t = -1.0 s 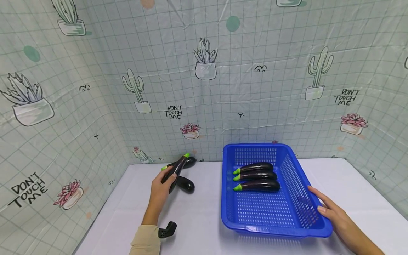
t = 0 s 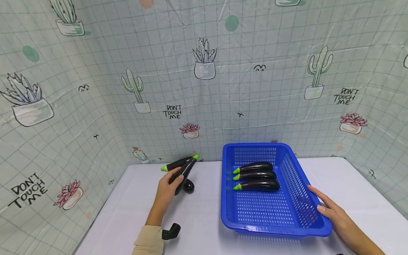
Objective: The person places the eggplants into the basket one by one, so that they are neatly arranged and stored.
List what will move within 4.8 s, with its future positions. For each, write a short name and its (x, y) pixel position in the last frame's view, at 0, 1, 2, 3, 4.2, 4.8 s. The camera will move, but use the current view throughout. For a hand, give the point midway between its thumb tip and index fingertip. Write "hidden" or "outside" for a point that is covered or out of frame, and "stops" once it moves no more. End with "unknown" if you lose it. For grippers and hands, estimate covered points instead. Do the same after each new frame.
dark purple eggplant with green stem: (185, 173) (201, 171) (220, 163) (233, 164) (237, 169) (242, 174)
left hand: (184, 170) (200, 169) (220, 158) (231, 166) (244, 173) (247, 173)

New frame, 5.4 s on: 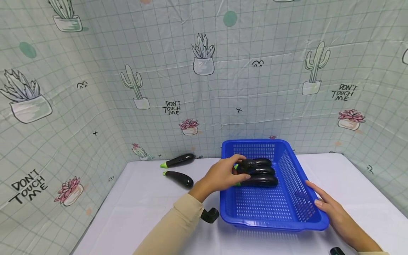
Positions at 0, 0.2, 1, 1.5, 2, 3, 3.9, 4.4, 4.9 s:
dark purple eggplant with green stem: (245, 166) (246, 165) (252, 161) (253, 161) (257, 168) (260, 177) (261, 184) (262, 190) (259, 189)
left hand: (248, 167) (250, 166) (254, 163) (257, 161) (260, 169) (262, 178) (263, 184) (258, 185) (253, 175)

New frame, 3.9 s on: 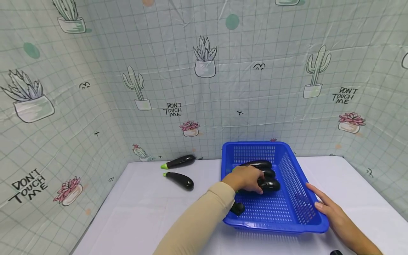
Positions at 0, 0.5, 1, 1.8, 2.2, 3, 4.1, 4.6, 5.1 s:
left hand: (263, 186) (258, 187) (253, 177) (217, 162) (203, 164) (183, 174) (185, 178) stops

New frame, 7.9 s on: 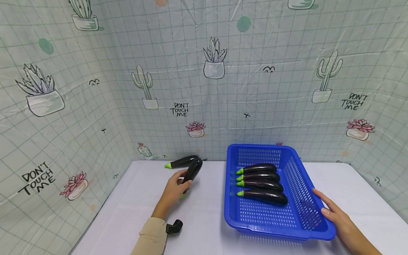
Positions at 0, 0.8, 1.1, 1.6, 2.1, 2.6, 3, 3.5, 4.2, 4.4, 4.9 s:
dark purple eggplant with green stem: (191, 175) (194, 173) (196, 174) (199, 173) (202, 173) (207, 174) (210, 175) (219, 174) (237, 168) (240, 167) (248, 167)
left hand: (192, 175) (195, 174) (198, 174) (201, 173) (203, 174) (209, 174) (210, 174) (219, 175) (232, 171) (236, 169) (243, 170)

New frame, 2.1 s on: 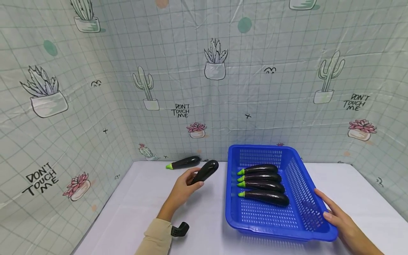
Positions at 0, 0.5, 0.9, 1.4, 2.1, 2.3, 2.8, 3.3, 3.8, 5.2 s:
dark purple eggplant with green stem: (203, 174) (208, 175) (211, 175) (220, 175) (238, 169) (241, 168) (249, 168) (259, 168) (265, 171) (271, 186)
left hand: (204, 175) (210, 174) (211, 175) (220, 176) (234, 172) (237, 170) (244, 170) (253, 170) (259, 175) (263, 187)

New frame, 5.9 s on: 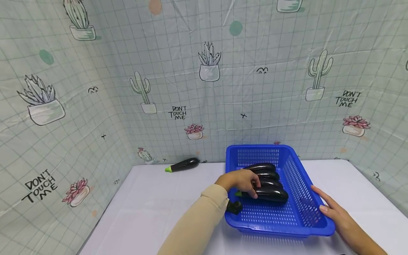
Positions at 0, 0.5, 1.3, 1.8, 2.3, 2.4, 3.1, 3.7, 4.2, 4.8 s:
dark purple eggplant with green stem: (266, 194) (265, 195) (267, 199) (266, 202) (267, 203) (267, 203) (261, 214) stops
left hand: (258, 192) (258, 193) (256, 195) (254, 198) (255, 196) (255, 196) (259, 178) (214, 164) (189, 162) (182, 163)

